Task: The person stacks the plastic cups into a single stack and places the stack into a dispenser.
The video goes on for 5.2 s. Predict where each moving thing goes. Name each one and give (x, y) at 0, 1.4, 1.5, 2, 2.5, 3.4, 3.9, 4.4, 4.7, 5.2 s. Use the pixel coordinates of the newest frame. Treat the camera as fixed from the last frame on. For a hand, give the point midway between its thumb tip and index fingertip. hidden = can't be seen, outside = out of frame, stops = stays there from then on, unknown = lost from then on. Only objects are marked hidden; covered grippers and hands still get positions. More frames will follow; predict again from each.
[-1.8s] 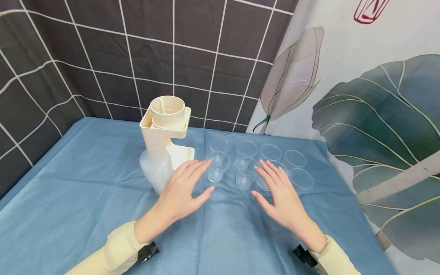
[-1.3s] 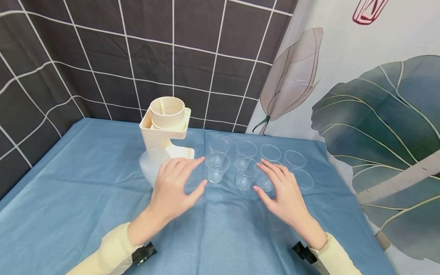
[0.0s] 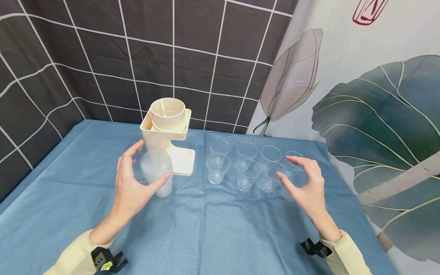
clear plastic cup: (295, 185) (295, 185) (295, 185) (295, 185) (295, 185) (299, 185) (302, 186) (307, 183) (310, 183) (316, 181)
right hand: (287, 167) (318, 167) (317, 168) (318, 175) (312, 180) (305, 182) (307, 181) (310, 177) (313, 176) (316, 172)

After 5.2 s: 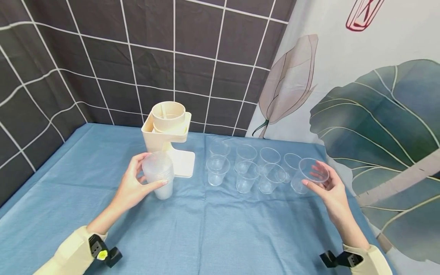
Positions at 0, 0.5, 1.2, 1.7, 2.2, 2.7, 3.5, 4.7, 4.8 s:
clear plastic cup: (309, 175) (303, 170) (295, 165) (279, 162) (271, 158) (258, 155) (237, 149) (203, 142) (202, 142)
right hand: (314, 172) (309, 167) (299, 162) (283, 157) (274, 153) (261, 149) (241, 145) (207, 138) (205, 137)

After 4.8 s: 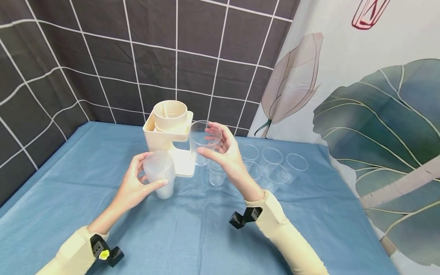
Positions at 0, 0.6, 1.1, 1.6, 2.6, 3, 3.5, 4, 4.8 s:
clear plastic cup: (204, 141) (197, 136) (185, 137) (172, 139) (160, 152) (160, 153) (159, 156) (159, 159) (159, 163)
right hand: (207, 137) (200, 129) (188, 130) (176, 133) (164, 148) (168, 147) (164, 152) (164, 155) (165, 159)

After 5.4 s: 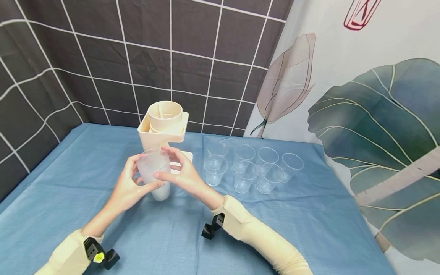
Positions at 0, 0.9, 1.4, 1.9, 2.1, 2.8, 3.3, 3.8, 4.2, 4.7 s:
right hand: (160, 160) (161, 161) (162, 161) (172, 160) (179, 160) (205, 161) (226, 162) (243, 159) (252, 158) (262, 158)

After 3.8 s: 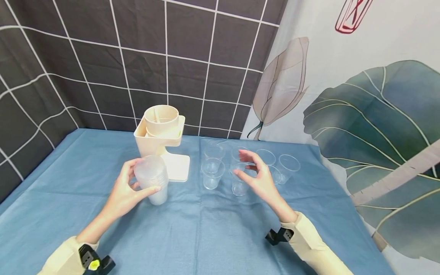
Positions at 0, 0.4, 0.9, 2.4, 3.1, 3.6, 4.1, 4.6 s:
right hand: (239, 161) (248, 160) (259, 160) (290, 156) (300, 158) (303, 160) (300, 164) (296, 165)

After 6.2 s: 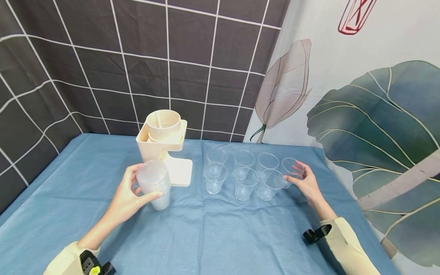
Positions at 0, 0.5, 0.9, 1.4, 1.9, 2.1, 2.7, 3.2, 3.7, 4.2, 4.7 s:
clear plastic cup: (290, 171) (291, 170) (293, 170) (295, 168) (296, 164) (297, 164) (295, 161) (291, 159) (286, 158) (273, 163) (260, 163)
right hand: (296, 169) (297, 168) (299, 167) (301, 163) (300, 161) (301, 160) (301, 158) (296, 156) (290, 156) (278, 161) (265, 163)

